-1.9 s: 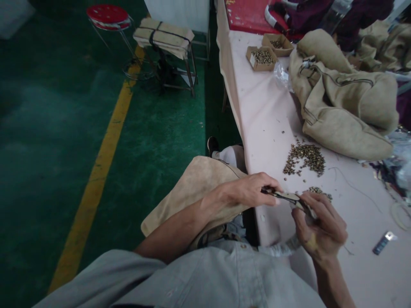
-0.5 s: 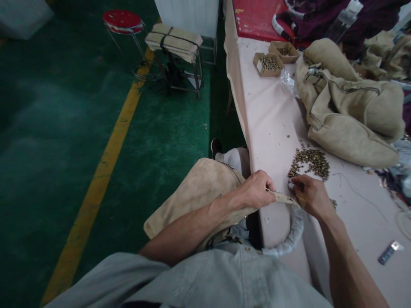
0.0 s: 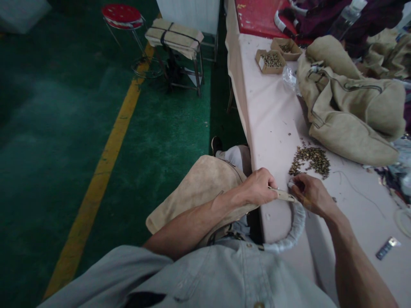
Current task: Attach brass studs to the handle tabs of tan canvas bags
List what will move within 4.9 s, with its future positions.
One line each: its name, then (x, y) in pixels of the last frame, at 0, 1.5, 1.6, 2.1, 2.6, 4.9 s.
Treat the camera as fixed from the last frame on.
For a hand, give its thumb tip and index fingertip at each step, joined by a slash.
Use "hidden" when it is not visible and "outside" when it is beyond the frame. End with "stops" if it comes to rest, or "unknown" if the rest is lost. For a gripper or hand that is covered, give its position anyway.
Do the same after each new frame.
tan canvas bag with white-wrapped handle: (200, 193) (202, 195) (202, 195) (202, 195) (203, 194) (222, 208)
right hand: (293, 187)/(296, 188) (286, 203)/(288, 200) (285, 201)/(285, 194) (283, 205)/(283, 197) (280, 202)/(281, 194) (290, 171)/(294, 144)

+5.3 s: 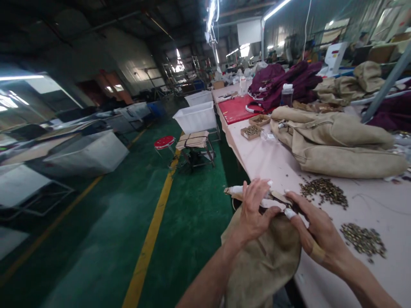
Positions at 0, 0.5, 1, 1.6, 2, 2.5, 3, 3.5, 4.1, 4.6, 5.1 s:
tan canvas bag with white-wrapped handle: (263, 257) (266, 254) (268, 250) (266, 249) (265, 249) (264, 252) (266, 255) (268, 257) (268, 259) stops
small brass stud: hidden hidden hidden hidden hidden hidden (319, 215) (317, 240) (309, 243) hidden hidden
left hand: (281, 209)/(270, 189) (283, 217)/(288, 208) (297, 237)/(297, 235) (303, 232)/(302, 233) (300, 231)/(300, 233) (301, 232)/(300, 233) (300, 244)/(302, 242) (303, 243)/(305, 237) (304, 239)/(303, 236) (306, 239)/(306, 236) (304, 247)/(304, 239)
right hand: (294, 216)/(288, 195) (312, 222)/(304, 216) (309, 238)/(302, 240) (328, 221)/(324, 217) (313, 213)/(313, 215) (318, 211)/(323, 215) (322, 218)/(324, 220) (329, 248)/(320, 241) (321, 255)/(311, 247) (316, 247)/(320, 245) (318, 251)/(316, 243)

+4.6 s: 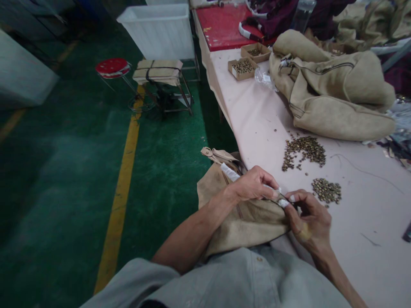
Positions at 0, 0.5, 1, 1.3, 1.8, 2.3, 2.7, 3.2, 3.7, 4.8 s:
tan canvas bag with white-wrapped handle: (239, 216) (239, 217) (240, 216) (238, 212) (237, 211) (233, 211) (232, 212) (231, 214) (233, 215) (236, 214)
left hand: (281, 200)/(280, 195) (277, 207)/(277, 198) (276, 201)/(279, 196) (268, 195)/(277, 188) (281, 204)/(275, 204) (279, 198)/(276, 198) (275, 202)/(275, 200) (275, 201)/(275, 194) (277, 205)/(277, 201) (281, 206)/(284, 203)
right hand: (287, 205)/(291, 203) (289, 209)/(289, 202) (289, 207)/(289, 200) (289, 210)/(294, 202) (288, 214)/(290, 204) (314, 192)/(310, 189) (318, 198)/(311, 190) (320, 200)/(312, 193) (319, 205)/(314, 196) (291, 205)/(293, 199)

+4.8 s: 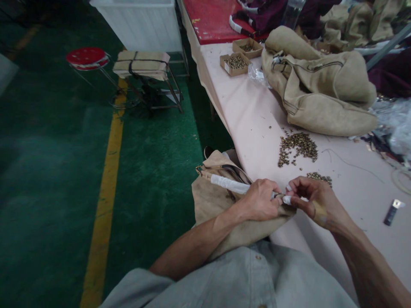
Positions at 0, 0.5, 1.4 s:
left hand: (281, 202)/(282, 199) (279, 202)/(280, 188) (276, 196)/(270, 182)
right hand: (290, 200)/(291, 194) (285, 200)/(281, 188) (284, 200)/(280, 193)

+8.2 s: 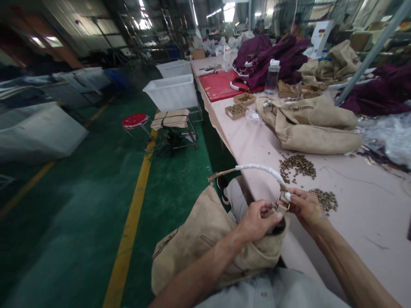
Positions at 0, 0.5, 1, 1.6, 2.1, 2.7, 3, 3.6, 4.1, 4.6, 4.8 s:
tan canvas bag with white-wrapped handle: (209, 244) (212, 237) (215, 230) (216, 220) (212, 229) (212, 226) (210, 225) (212, 230) stops
small brass stud: hidden hidden hidden hidden hidden hidden hidden (299, 187) (267, 180) hidden hidden
left hand: (283, 216)/(274, 212) (290, 212)/(291, 216) (283, 205)/(285, 209) (281, 196)/(283, 207) (276, 198)/(279, 202) (274, 196)/(277, 199) (276, 191)/(278, 194) (275, 190)/(276, 192) (272, 194)/(275, 196) stops
right hand: (286, 196)/(283, 196) (288, 198)/(287, 200) (287, 193)/(287, 199) (330, 208)/(331, 204) (295, 181)/(292, 179) (295, 186)/(299, 190) (297, 183)/(303, 190) (300, 190)/(303, 191) (270, 183)/(268, 182) (277, 196)/(272, 191) (277, 195)/(273, 191)

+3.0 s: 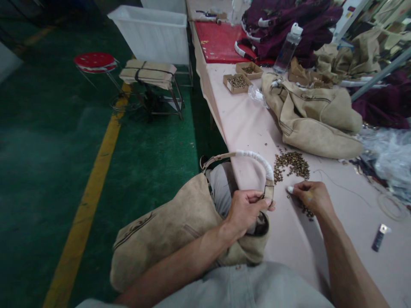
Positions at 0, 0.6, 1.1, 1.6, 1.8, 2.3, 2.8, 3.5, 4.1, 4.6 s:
tan canvas bag with white-wrapped handle: (182, 234) (185, 237) (185, 239) (188, 236) (188, 237) (189, 234) (187, 233) (187, 235) (187, 233) (181, 242)
small brass stud: hidden (290, 191) (264, 182) hidden hidden hidden hidden hidden hidden (266, 195)
left hand: (276, 201)/(273, 201) (273, 198)/(271, 199) (266, 200)/(268, 202) (264, 201)/(268, 200) (264, 201)/(267, 203) (269, 201)/(272, 206) (275, 203)/(274, 202) (273, 201)/(265, 192) (272, 201)/(263, 194) (272, 206)/(264, 196)
right hand: (290, 187)/(294, 194) (292, 195)/(293, 195) (268, 188)/(265, 185) (271, 202)/(267, 197) (271, 201)/(268, 197) (274, 197)/(276, 198) (276, 196)/(281, 193) (271, 194)/(275, 181) (270, 194)/(275, 183) (272, 194)/(269, 185)

